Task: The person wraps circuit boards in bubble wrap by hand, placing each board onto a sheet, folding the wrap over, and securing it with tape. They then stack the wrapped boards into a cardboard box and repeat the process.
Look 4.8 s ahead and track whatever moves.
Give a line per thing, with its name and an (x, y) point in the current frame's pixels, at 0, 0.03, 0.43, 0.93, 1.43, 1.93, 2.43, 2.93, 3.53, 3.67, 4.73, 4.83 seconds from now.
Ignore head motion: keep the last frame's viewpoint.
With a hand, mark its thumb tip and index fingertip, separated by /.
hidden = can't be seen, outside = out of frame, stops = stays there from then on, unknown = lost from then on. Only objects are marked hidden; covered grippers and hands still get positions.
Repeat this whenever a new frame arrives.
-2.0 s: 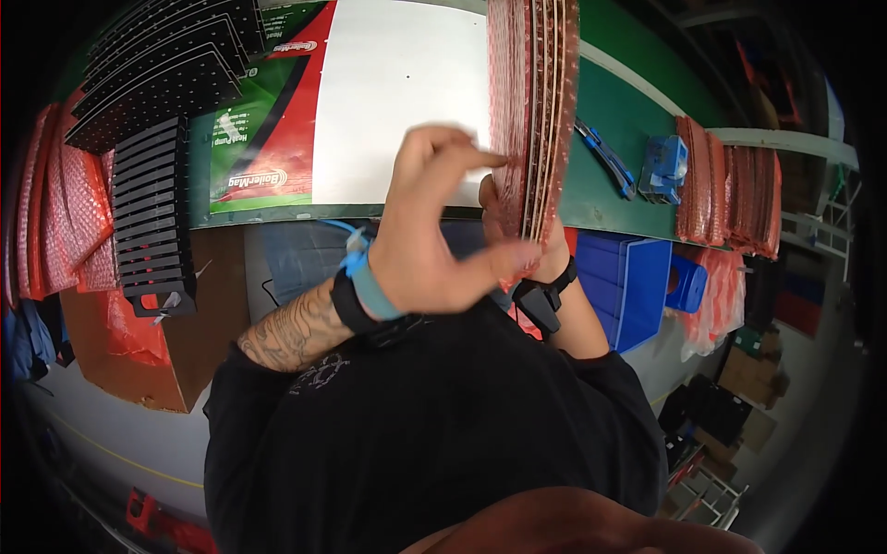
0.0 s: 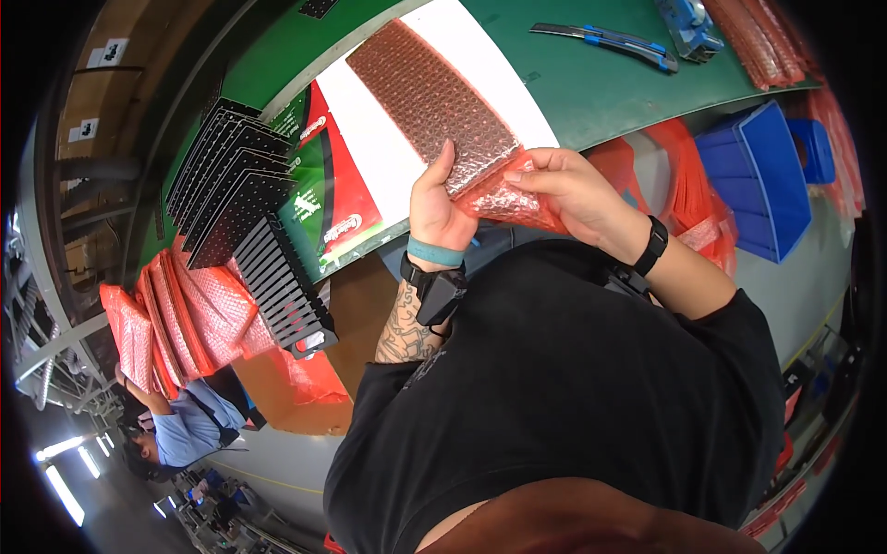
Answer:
bundle of boards in red bubble wrap: (434, 104) (435, 104) (435, 110) (434, 104) (395, 89) (412, 84) (413, 108) (431, 102) (423, 108) (408, 89) (350, 74) (346, 74)
black circuit board: (319, 7) (319, 7) (319, 7) (319, 7) (319, 7) outside (207, 163) (223, 245) (230, 241) (232, 242) (246, 222) (246, 222)
long red bubble wrap strip: (510, 202) (511, 203) (510, 213) (516, 204) (480, 195) (504, 184) (520, 176) (522, 169) (521, 175) (528, 178) (517, 194) (517, 193)
left hand: (441, 143)/(469, 130) (442, 143)/(469, 130) (447, 146)/(469, 132) (460, 164)/(481, 148) (436, 161)/(447, 142) (459, 157)/(460, 141) (447, 146)/(432, 132) (452, 135)/(429, 123) (457, 151)/(431, 135) (456, 146)/(429, 128) (457, 127)/(454, 112) (456, 124)/(453, 108)
right hand: (511, 175)/(498, 172) (510, 175)/(496, 171) (502, 193)/(483, 180) (505, 193)/(489, 181) outside/(489, 14) outside (260, 89)/(229, 83) (255, 215)/(232, 219) (253, 214)/(231, 220) (249, 211)/(226, 221) (220, 304)/(228, 294) (216, 306)/(224, 296)

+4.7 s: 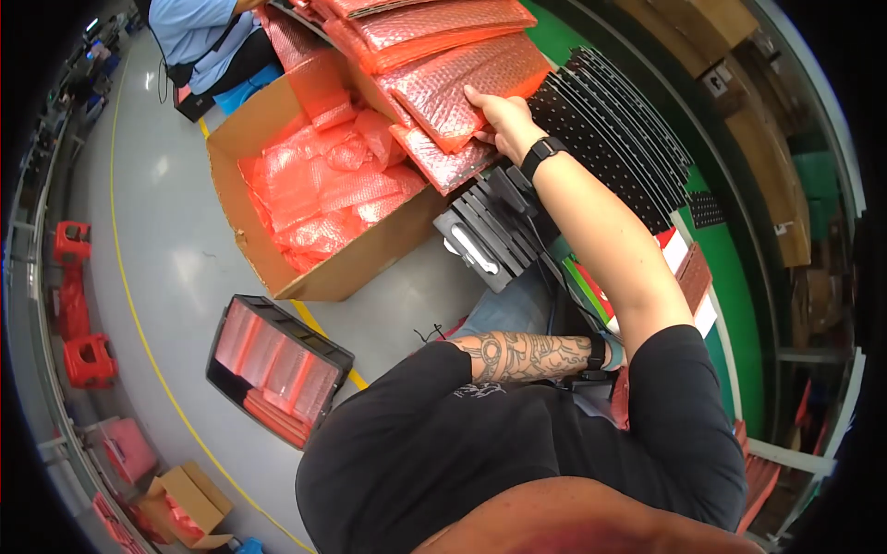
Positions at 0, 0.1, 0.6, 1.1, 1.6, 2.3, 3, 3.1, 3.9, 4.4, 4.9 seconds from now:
bundle of boards in red bubble wrap: (693, 277) (694, 275) (692, 281) (687, 294) (683, 301) (678, 309) (671, 305) (673, 308) (689, 320) (668, 306) (669, 299)
black circuit board: (707, 209) (707, 209) (707, 209) (707, 209) (707, 209) (707, 209) (748, 298) (744, 297) (734, 309) (720, 286) (722, 306)
long red bubble wrap strip: (621, 399) (622, 399) (622, 400) (623, 401) (624, 402) (628, 377) (616, 373) (619, 376) (652, 392) (643, 394) (642, 394)
left hand: (663, 354)/(666, 348) (665, 354)/(670, 347) (660, 362)/(664, 354) (650, 368)/(654, 359) (648, 347)/(648, 335) (647, 343)/(649, 323) (635, 340)/(639, 312) (637, 338)/(639, 311) (666, 366)/(673, 327) (658, 352)/(658, 326) (654, 358)/(656, 326)
right hand: (466, 90)/(472, 100) (464, 84)/(471, 95) (456, 70)/(462, 79) (454, 73)/(458, 84) (499, 230)/(515, 183) (689, 355)/(697, 348) (739, 286)/(733, 294) (734, 279)/(733, 291) (704, 352)/(697, 341) (679, 344)/(689, 338) (678, 334)/(686, 327)

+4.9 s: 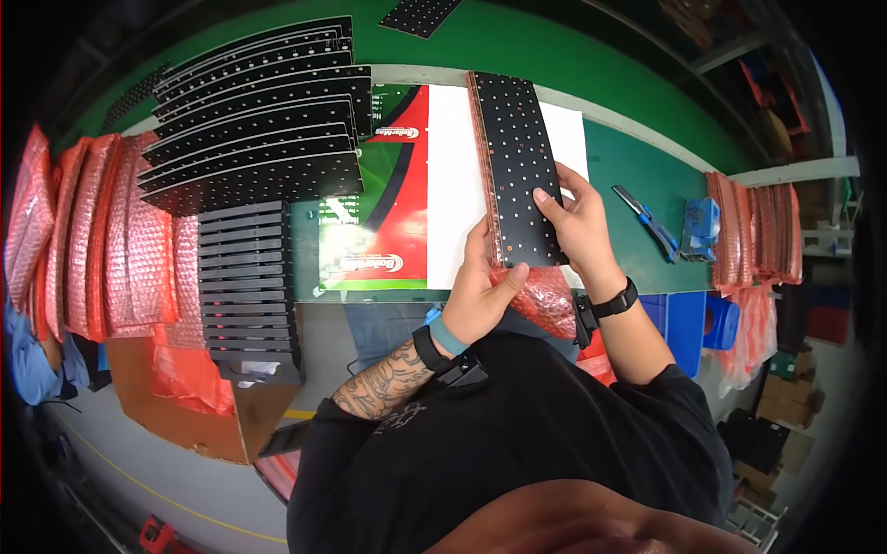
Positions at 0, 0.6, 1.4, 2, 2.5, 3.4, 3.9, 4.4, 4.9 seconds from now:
bundle of boards in red bubble wrap: (484, 169) (477, 173) (567, 112) (585, 163) (555, 200) (542, 201) (545, 186) (540, 161) (537, 154)
black circuit board: (520, 169) (496, 160) (554, 113) hidden hidden hidden hidden hidden hidden
long red bubble wrap strip: (545, 301) (524, 286) (552, 256) (583, 278) (551, 311) (526, 299) (519, 288) (524, 279) (515, 308)
left hand: (519, 260)/(496, 214) (507, 254)/(485, 213) (516, 203)/(493, 156) (576, 206)/(597, 193) (532, 239)/(568, 236) (518, 286)/(505, 233) (509, 270)/(494, 227) (522, 224)/(523, 218) (512, 303)/(511, 277)
right hand: (536, 192)/(543, 167) (502, 96)/(500, 68) (714, 173)/(708, 112) (645, 238)/(643, 219) (538, 286)/(554, 230) (563, 265)/(547, 249) (565, 257)/(550, 232) (550, 286)/(544, 288) (544, 329)/(547, 334)

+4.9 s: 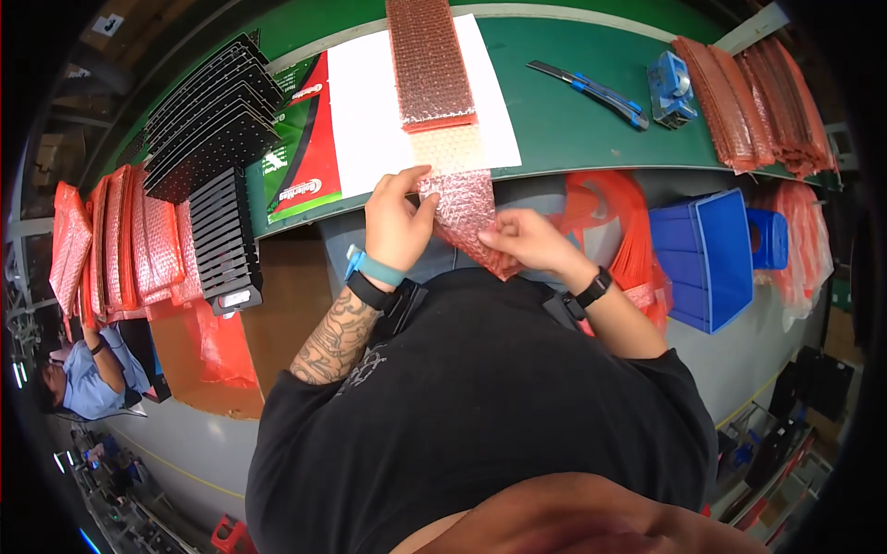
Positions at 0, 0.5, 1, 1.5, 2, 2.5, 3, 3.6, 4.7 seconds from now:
blue utility knife: (592, 93) (579, 96) (498, 133) (584, 105) (576, 59) stops
black slotted board rack: (224, 238) (224, 238) (224, 238) (224, 238) (224, 238) (224, 238) (224, 238) (235, 245) (237, 225)
long red bubble wrap strip: (467, 215) (471, 195) (480, 204) (480, 207) (473, 232) (452, 236) hidden hidden hidden
left hand: (436, 199)/(427, 174) (441, 168)/(422, 145) (434, 166)/(421, 133) (425, 177)/(420, 150) (394, 256)/(401, 238) (394, 212)/(391, 201) (263, 276)/(267, 273) (229, 273)/(207, 297) (270, 256)/(211, 255)
right hand: (492, 227)/(499, 232) (577, 92)/(578, 75) (480, 151)/(468, 146) (593, 115)/(586, 106) outside/(578, 3) outside/(607, 1) outside outside outside/(494, 1)

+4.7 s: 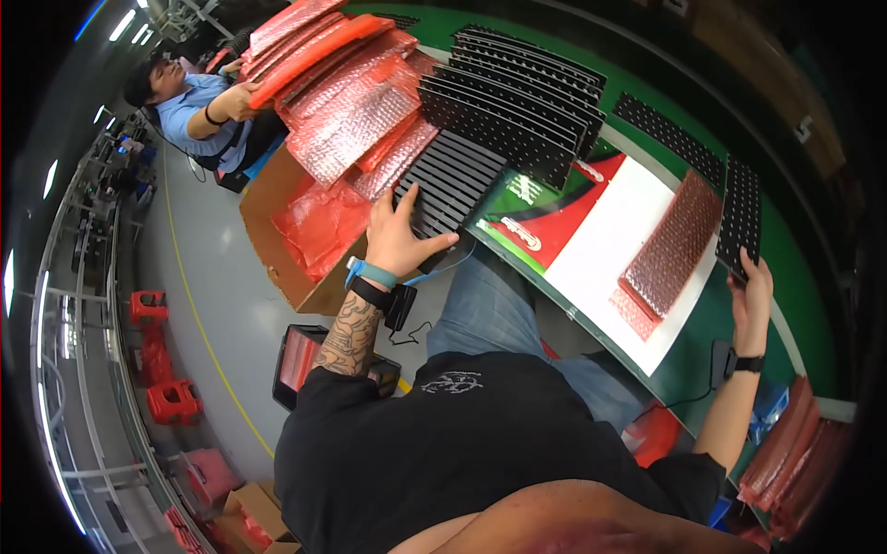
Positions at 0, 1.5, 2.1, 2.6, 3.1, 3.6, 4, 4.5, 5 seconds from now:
black circuit board: (739, 217) (482, 132) (488, 141) (488, 141) (488, 141) hidden hidden hidden hidden
black circuit board: (668, 134) (668, 134) (668, 134) (730, 189) (751, 197) (476, 130) (474, 135) (475, 152) (475, 152)
black circuit board: (399, 21) (399, 21) (399, 21) (399, 21) (399, 21) (399, 21) (399, 21) (399, 21) (650, 115)
left hand: (449, 238)/(408, 183) (453, 242)/(426, 183) (446, 241)/(421, 184) (447, 241)/(422, 183) (452, 238)/(425, 182) (457, 233)/(431, 178) (461, 244)/(432, 187) (449, 241)/(424, 183) (450, 242)/(425, 186)
right hand: (746, 248)/(743, 249) (543, 168)/(536, 152) (598, 128)/(608, 125) (749, 232)/(760, 196) (776, 226)/(789, 212) (512, 145)/(499, 128) (510, 152)/(494, 124) (647, 95)/(648, 81) (676, 147)/(691, 125)

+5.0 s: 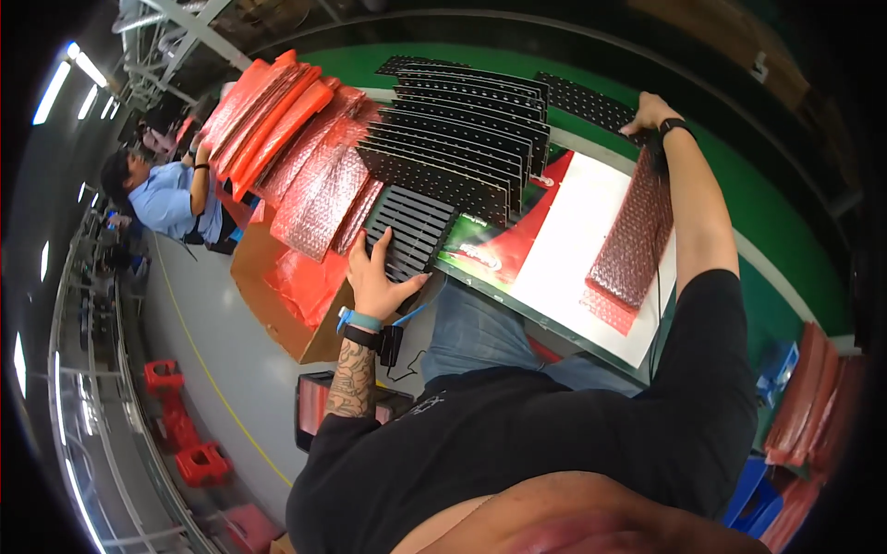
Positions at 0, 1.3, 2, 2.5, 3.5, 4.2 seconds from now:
black circuit board: (589, 105) (413, 185) (428, 189) (428, 189) hidden hidden
black circuit board: (419, 65) (419, 65) (419, 65) (489, 63) (367, 213) hidden
left hand: (421, 276)/(386, 229) (427, 272)/(390, 224) (420, 281)/(388, 230) (422, 284)/(388, 232) (430, 271)/(393, 225) (388, 295)/(375, 269)
right hand: (630, 127)/(641, 100) (475, 204)/(483, 194) (565, 90)/(578, 89) (539, 85)/(544, 68) (489, 217)/(488, 202) (604, 269)/(618, 249)

